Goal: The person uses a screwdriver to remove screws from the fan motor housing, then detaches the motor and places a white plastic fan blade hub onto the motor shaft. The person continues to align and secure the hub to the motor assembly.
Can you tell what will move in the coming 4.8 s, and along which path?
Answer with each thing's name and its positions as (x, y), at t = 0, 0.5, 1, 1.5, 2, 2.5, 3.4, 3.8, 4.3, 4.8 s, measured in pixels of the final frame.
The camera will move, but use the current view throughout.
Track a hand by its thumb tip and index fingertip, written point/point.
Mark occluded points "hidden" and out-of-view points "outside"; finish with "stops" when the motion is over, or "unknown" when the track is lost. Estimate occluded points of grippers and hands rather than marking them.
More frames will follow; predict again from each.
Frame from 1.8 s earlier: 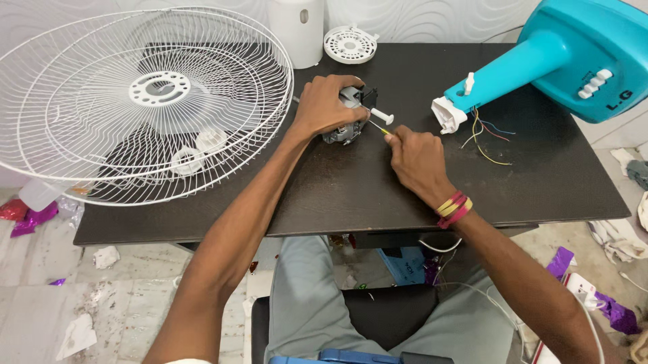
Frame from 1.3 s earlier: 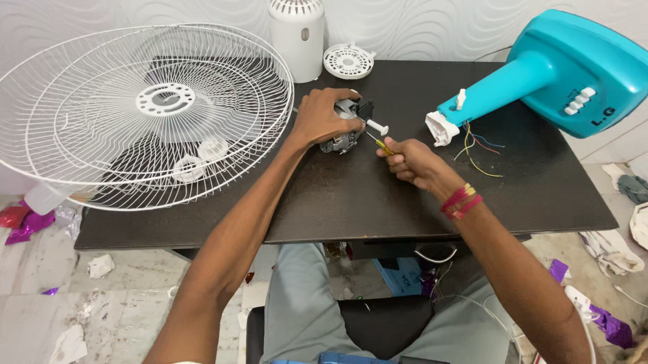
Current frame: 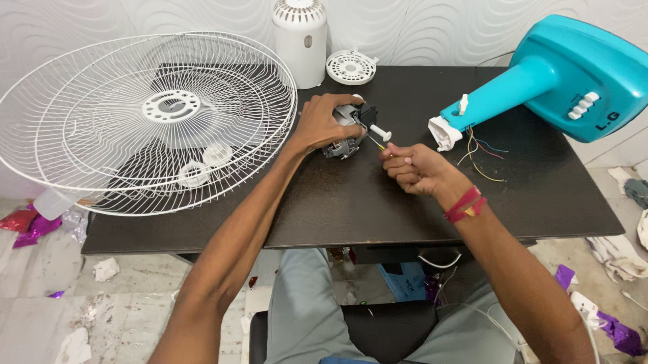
yellow-handled screwdriver: (386, 151) (384, 146) (381, 146) (380, 147) (412, 149) (415, 143) (408, 144) (410, 147) (413, 161) (413, 161)
left hand: (359, 135)/(359, 105) (361, 135)/(361, 105) (361, 135)/(361, 104) (363, 135)/(362, 106) (363, 147)/(372, 117) (365, 142)/(375, 123) (368, 144)/(371, 121) (367, 139)/(369, 121) (366, 110)/(366, 101) (335, 81)/(347, 97)
right hand: (388, 142)/(391, 153) (385, 150)/(393, 152) (384, 143)/(385, 158) (386, 145)/(383, 163) (407, 157)/(421, 156) (394, 140)/(392, 123) (388, 138)/(392, 129) (394, 140)/(393, 130) (379, 164)/(383, 119) (371, 167)/(379, 127)

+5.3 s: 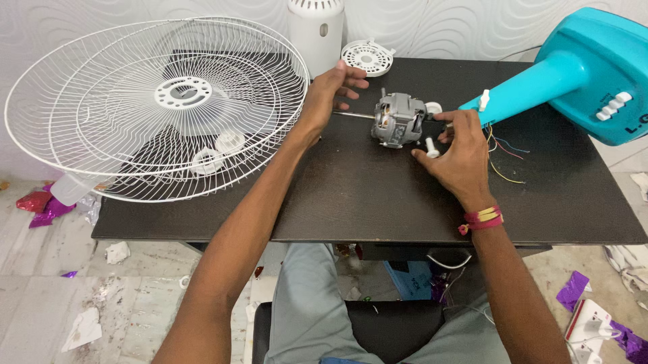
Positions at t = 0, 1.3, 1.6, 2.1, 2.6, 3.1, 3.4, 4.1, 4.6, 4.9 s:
left hand: (341, 64)/(362, 79) (319, 155)/(318, 140) (318, 155)/(322, 134) (319, 150)/(327, 130) (321, 153)/(324, 143) (321, 149)/(324, 138) (322, 152)/(324, 138) (320, 149)/(325, 141) (330, 148)/(336, 120) (382, 158)/(381, 145)
right hand: (413, 155)/(438, 119) (446, 135)/(457, 111) (442, 135)/(457, 112) (424, 147)/(449, 105) (420, 151)/(445, 106) (382, 141)/(409, 96) (416, 140)/(410, 100) (430, 133)/(418, 101) (429, 120)/(434, 91) (434, 106)/(441, 94)

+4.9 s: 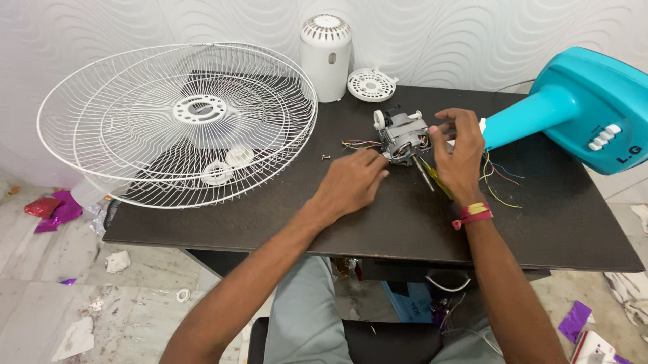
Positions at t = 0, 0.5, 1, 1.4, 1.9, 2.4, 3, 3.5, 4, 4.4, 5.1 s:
round white slotted plastic hub: (371, 85) (371, 85) (371, 85) (371, 85) (371, 85) (371, 85) (371, 85) (371, 85) (371, 85) (371, 85) (383, 40)
left hand: (383, 175)/(383, 163) (383, 182)/(383, 174) (382, 175)/(382, 170) (382, 173)/(382, 166) (371, 167)/(369, 156) (355, 168)/(363, 156) (353, 172)/(365, 160) (367, 169)/(364, 157) (357, 138)/(362, 129) (354, 133)/(359, 115) (370, 89)/(380, 58)
right hand: (433, 128)/(439, 118) (466, 186)/(457, 199) outside outside (513, 92)/(500, 98) (449, 140)/(456, 129) (404, 153)/(433, 134) (422, 153)/(432, 141) (444, 138)/(439, 129) (445, 138)/(440, 134) (456, 133)/(445, 129)

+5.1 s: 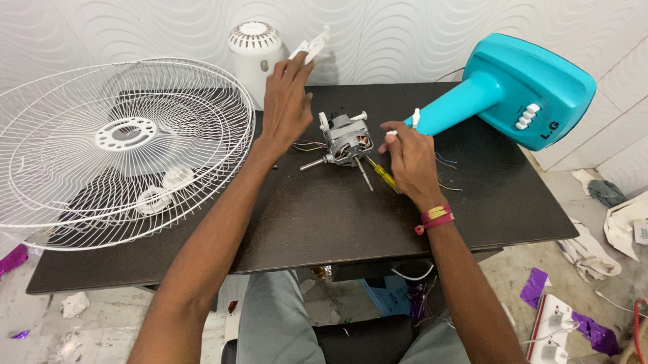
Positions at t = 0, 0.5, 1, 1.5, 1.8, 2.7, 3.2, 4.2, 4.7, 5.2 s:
round white slotted plastic hub: (312, 47) (333, 140) (336, 167) (406, 103) (407, 111) (363, 185) (365, 181) (365, 181) (357, 163) (360, 154)
left hand: (307, 96)/(311, 64) (336, 129)/(340, 88) (348, 158)/(346, 116) (333, 132)/(331, 114) (342, 135)/(345, 122) (347, 188)/(351, 178) (356, 169)/(347, 165) (349, 142)/(333, 121) (346, 141)/(330, 126) (339, 145)/(333, 129)
right hand: (390, 131)/(383, 127) (456, 115)/(443, 114) (360, 167)/(360, 150) (411, 127)/(410, 106) (397, 147)/(390, 130) (383, 188)/(371, 168) (381, 182)/(375, 171) (379, 179)/(376, 172) (372, 159)/(379, 142) (373, 147)/(383, 131)

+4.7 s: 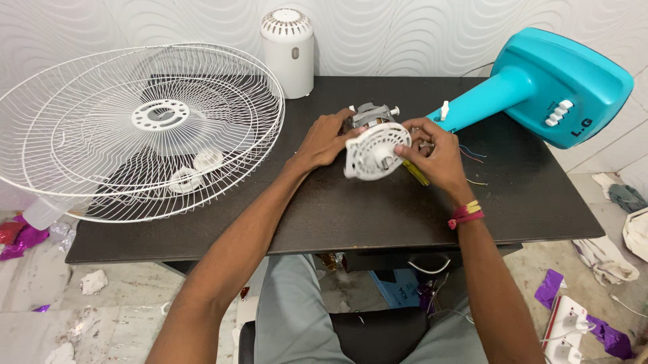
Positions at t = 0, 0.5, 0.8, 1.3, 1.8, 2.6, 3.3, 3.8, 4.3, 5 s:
grey metal fan motor: (371, 120) (372, 120) (373, 122) (374, 121) (373, 117) (374, 121) (363, 117) (361, 122) (356, 124) (379, 123)
round white slotted plastic hub: (379, 152) (383, 142) (383, 142) (383, 142) (381, 134) (376, 112) (363, 108) (353, 117) (348, 119) (377, 105)
left hand: (370, 129)/(353, 114) (361, 134)/(356, 118) (360, 132)/(356, 125) (374, 155)/(354, 132) (371, 144)/(355, 126) (362, 120)/(371, 131) (363, 125)/(372, 127) (357, 126)/(374, 130) (359, 132)/(370, 131) (376, 137)/(391, 143)
right hand: (395, 148)/(403, 132) (398, 136)/(409, 120) (399, 135)/(409, 121) (397, 135)/(408, 121) (390, 144)/(402, 120) (378, 143)/(403, 104) (374, 120)/(383, 87) (363, 119)/(365, 95) (360, 117)/(362, 92) (395, 103)/(389, 103)

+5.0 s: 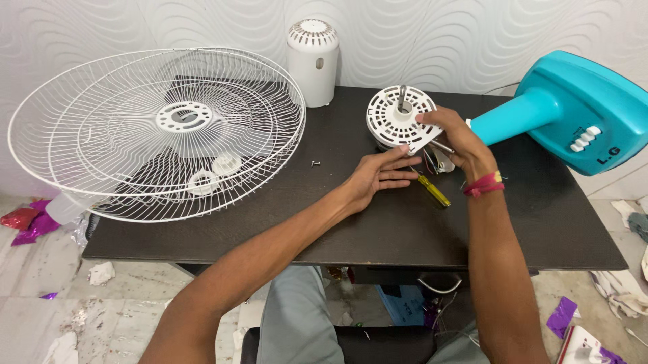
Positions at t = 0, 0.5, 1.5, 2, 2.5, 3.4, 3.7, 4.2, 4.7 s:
grey metal fan motor: (403, 133) (394, 134) (387, 133) (383, 128) stops
round white slotted plastic hub: (402, 115) (391, 127) (387, 128) (382, 123) stops
left hand: (401, 148)/(413, 154) (366, 128)/(375, 129) (374, 126)/(381, 133) (368, 122)/(375, 127) (370, 124)/(372, 133) stops
right hand: (421, 115)/(413, 114) (409, 130)/(407, 109) (403, 126)/(407, 104) (394, 130)/(406, 110) (393, 136)/(404, 108) (399, 146)/(404, 98) (401, 139)/(407, 98) (402, 147)/(405, 100) (385, 170)/(400, 86)

